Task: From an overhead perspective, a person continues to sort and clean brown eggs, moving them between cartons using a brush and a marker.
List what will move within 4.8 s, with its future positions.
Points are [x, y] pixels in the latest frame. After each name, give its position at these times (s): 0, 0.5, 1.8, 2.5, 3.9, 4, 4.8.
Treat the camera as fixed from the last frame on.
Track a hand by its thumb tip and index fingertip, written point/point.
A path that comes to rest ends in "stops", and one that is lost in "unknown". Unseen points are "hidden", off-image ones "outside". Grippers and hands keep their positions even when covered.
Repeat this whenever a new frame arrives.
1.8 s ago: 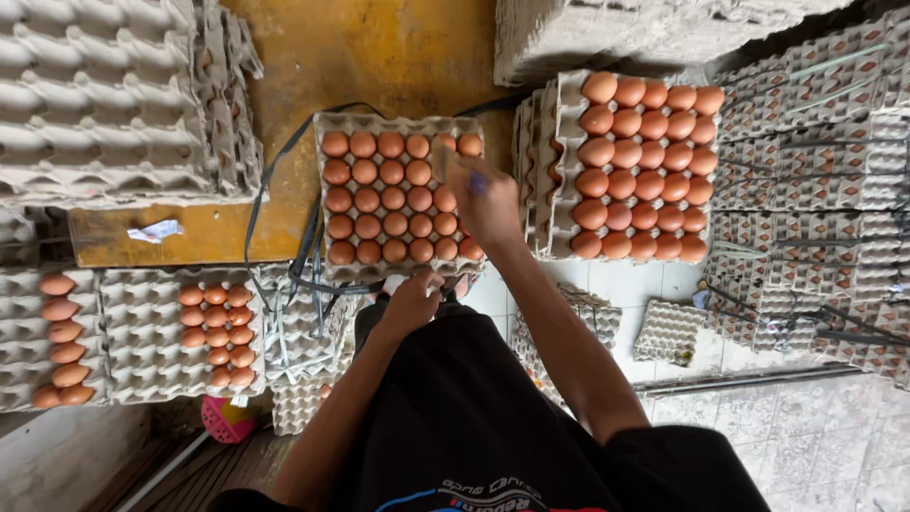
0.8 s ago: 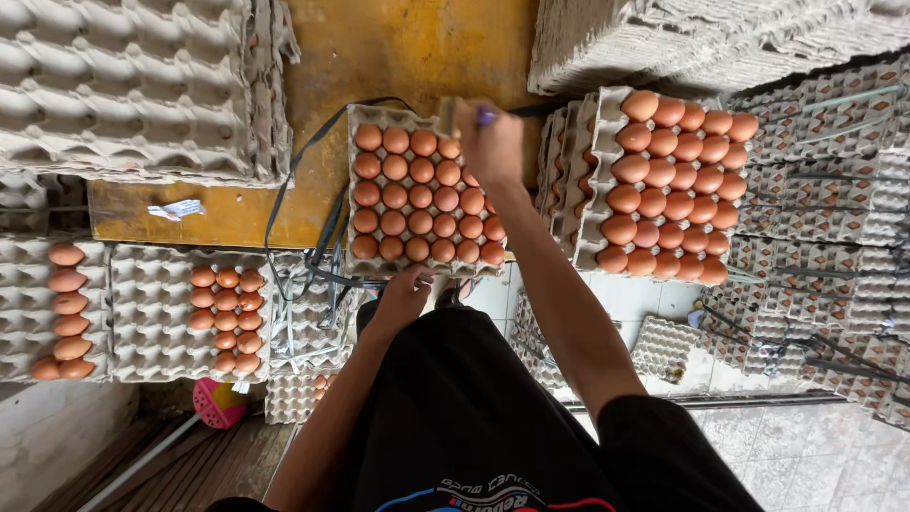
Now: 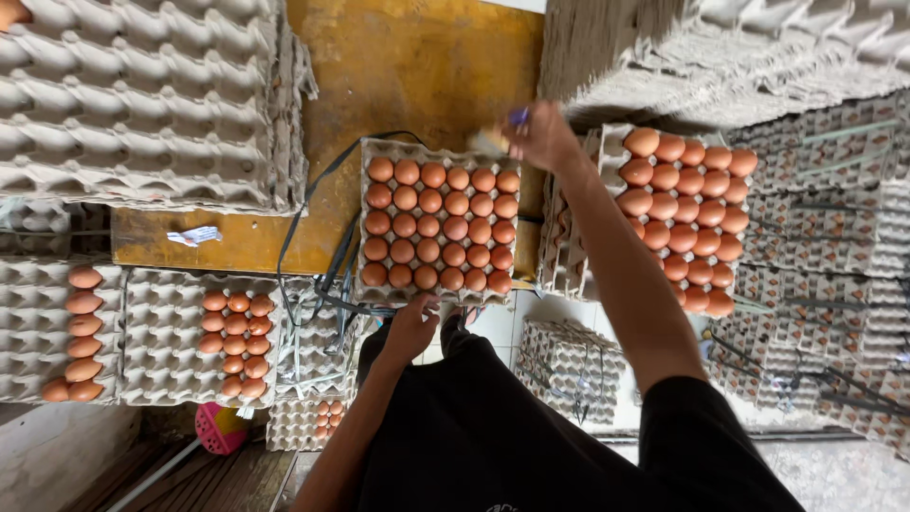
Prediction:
wooden paintbrush with purple tip: [496, 137] [501, 141] [508, 136] [402, 128] [480, 218] [466, 162] [433, 168]
right hand: [505, 128]/[510, 142] [502, 133]/[502, 135] [504, 132]/[511, 138] [386, 124]/[402, 119] [476, 205]/[488, 220] [464, 160]/[475, 166] [410, 150]/[423, 157]

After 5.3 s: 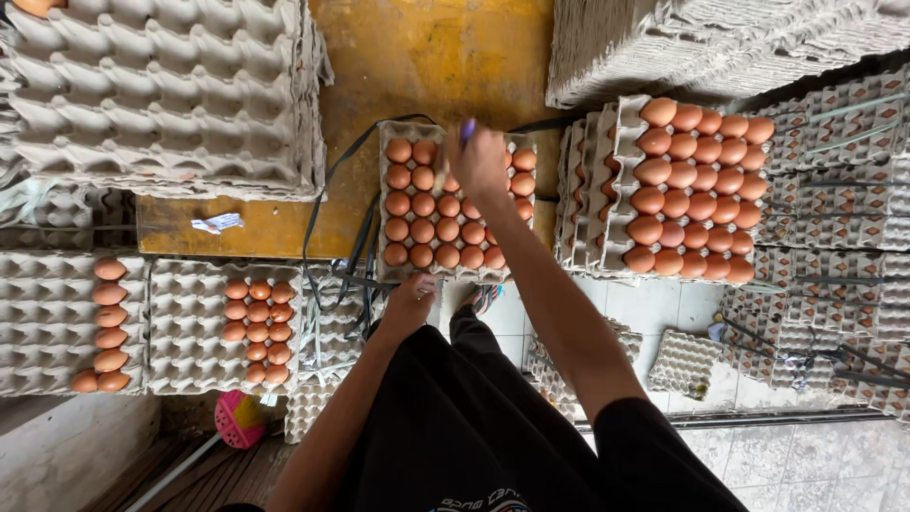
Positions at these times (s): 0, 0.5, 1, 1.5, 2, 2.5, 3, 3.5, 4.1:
wooden paintbrush with purple tip: [449, 156] [421, 256] [438, 247] [455, 243] [474, 243] [536, 232] [499, 225] [446, 219] [462, 193]
left hand: [431, 293]/[438, 277] [414, 293]/[422, 281] [406, 295]/[413, 298] [416, 302]/[427, 299] [459, 298]/[464, 291] [429, 281]/[436, 278] stops
right hand: [441, 128]/[455, 143] [417, 254]/[422, 258] [445, 256]/[449, 250] [465, 261]/[465, 252] [482, 257]/[484, 249] [540, 245]/[545, 240] [507, 237]/[510, 232] [454, 218]/[453, 228] [481, 193]/[479, 199]

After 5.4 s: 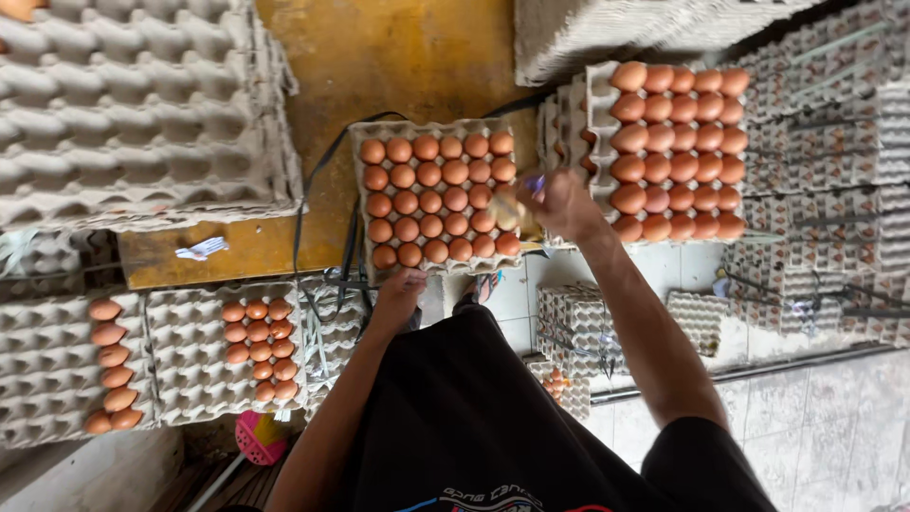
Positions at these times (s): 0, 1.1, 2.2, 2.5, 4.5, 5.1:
wooden paintbrush with purple tip: [515, 202] [542, 246] [812, 196] [783, 191] [481, 259] [486, 265]
cardboard tray full of brown eggs: [439, 198] [446, 205] [732, 155] [716, 151] [702, 141] [702, 141]
left hand: [425, 285]/[427, 275] [363, 179]/[367, 188] [678, 128]/[622, 139] [685, 124]/[630, 137] unknown
right hand: [514, 194]/[527, 205] [526, 182]/[526, 208] [801, 142]/[789, 182] [773, 138]/[759, 175] [459, 252]/[466, 254] [468, 264]/[473, 267]

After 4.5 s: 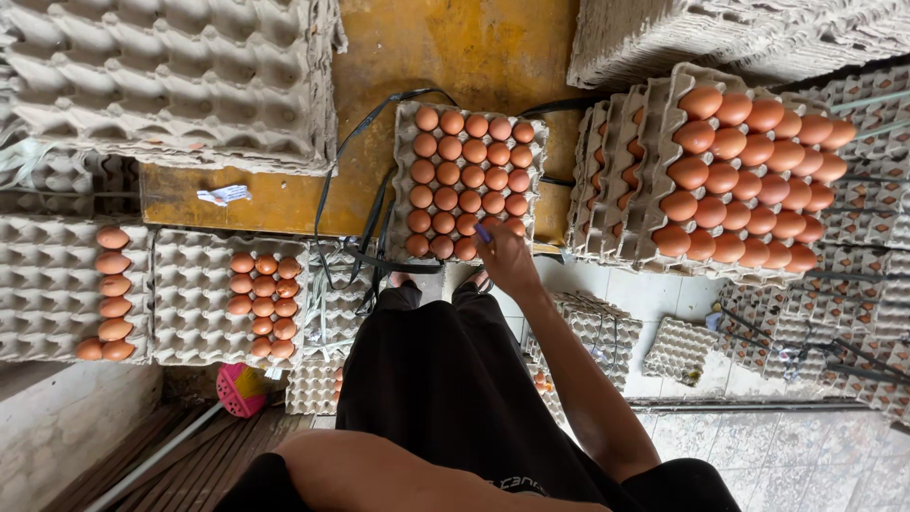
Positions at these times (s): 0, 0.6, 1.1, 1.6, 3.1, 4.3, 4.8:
wooden paintbrush with purple tip: [495, 249] [497, 255] [495, 262] [497, 264] [466, 256] [487, 230] [502, 236]
cracked brown egg: [442, 247] [442, 247] [442, 247] [442, 247] [438, 244] [459, 225] [462, 225]
right hand: [474, 237]/[481, 241] [480, 251]/[484, 255] [474, 256]/[479, 261] [478, 262]/[482, 271] [443, 259]/[440, 236] [453, 240]/[454, 217] [458, 235]/[459, 213]

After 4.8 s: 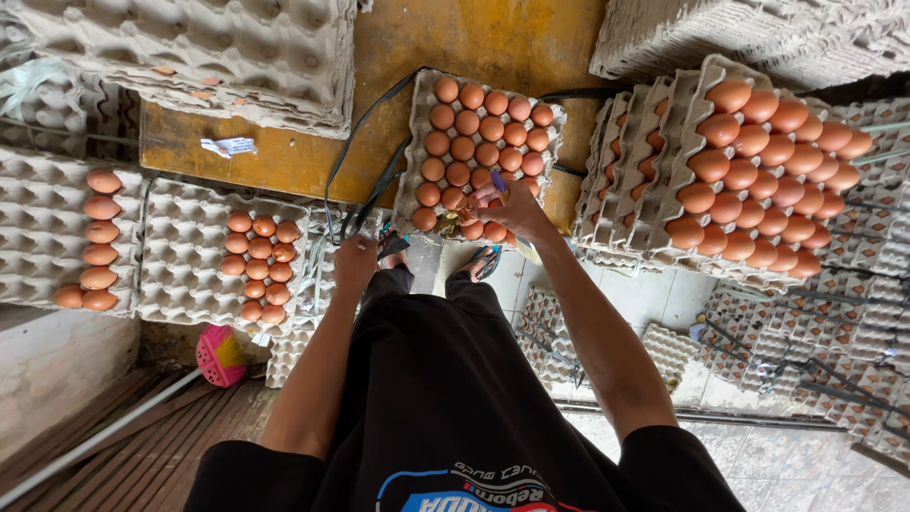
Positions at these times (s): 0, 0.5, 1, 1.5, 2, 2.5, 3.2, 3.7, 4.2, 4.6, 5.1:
wooden paintbrush with purple tip: [516, 220] [512, 219] [501, 235] [419, 378] [486, 291] [561, 240] [554, 245] [558, 222] [562, 214] [563, 217] [534, 229]
cracked brown egg: [473, 208] [466, 201] [447, 216] [389, 421] [390, 483] hidden hidden hidden hidden hidden hidden
gray cardboard tray with two eggs: [192, 20] [192, 20] [192, 20] [192, 20] [192, 20] [192, 20] [192, 20] [192, 20] [192, 20] [192, 20] outside
left hand: [371, 241]/[371, 246] [368, 307]/[368, 314] [435, 371]/[440, 367] [473, 387]/[478, 382] [452, 388]/[460, 383] [403, 279]/[406, 280] [381, 167]/[377, 176] [394, 167]/[391, 169] [372, 147]/[378, 153] [336, 118]/[345, 135] [266, 82]/[268, 99]
right hand: [472, 215]/[474, 193] [472, 212]/[478, 191] [450, 234]/[445, 223] [394, 431]/[373, 388] [438, 300]/[444, 297] [534, 191]/[545, 215] [570, 188]/[564, 199] [612, 200]/[579, 203] [612, 207]/[587, 211] [616, 177]/[590, 192] [559, 181]/[545, 193]

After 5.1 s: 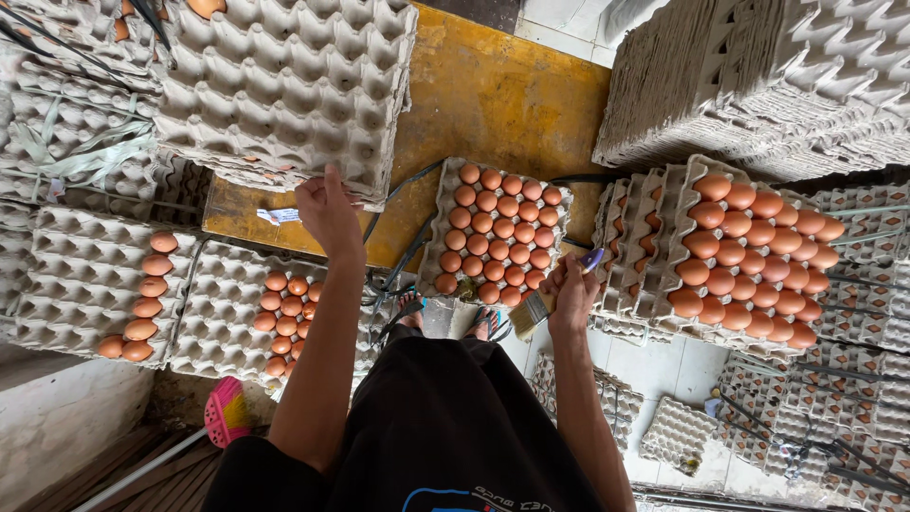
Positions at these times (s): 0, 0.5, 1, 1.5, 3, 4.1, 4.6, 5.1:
wooden paintbrush with purple tip: [549, 296] [533, 297] [536, 302] [525, 275] hidden hidden hidden hidden
gray cardboard tray with two eggs: [282, 82] [288, 76] [294, 69] [294, 69] [283, 80] [394, 123] [499, 203] [490, 221]
left hand: [333, 171]/[331, 183] [315, 155]/[315, 175] [320, 157]/[309, 171] [331, 198]/[342, 206] [288, 153]/[261, 166] [344, 168]/[321, 163] [449, 207]/[429, 175] [439, 221]/[431, 183]
right hand: [571, 254]/[559, 264] [543, 250]/[528, 262] [545, 259]/[532, 266] [569, 243]/[546, 253] [366, 5]/outside [520, 141]/[542, 107] [576, 244]/[602, 226] [551, 193]/[582, 175]

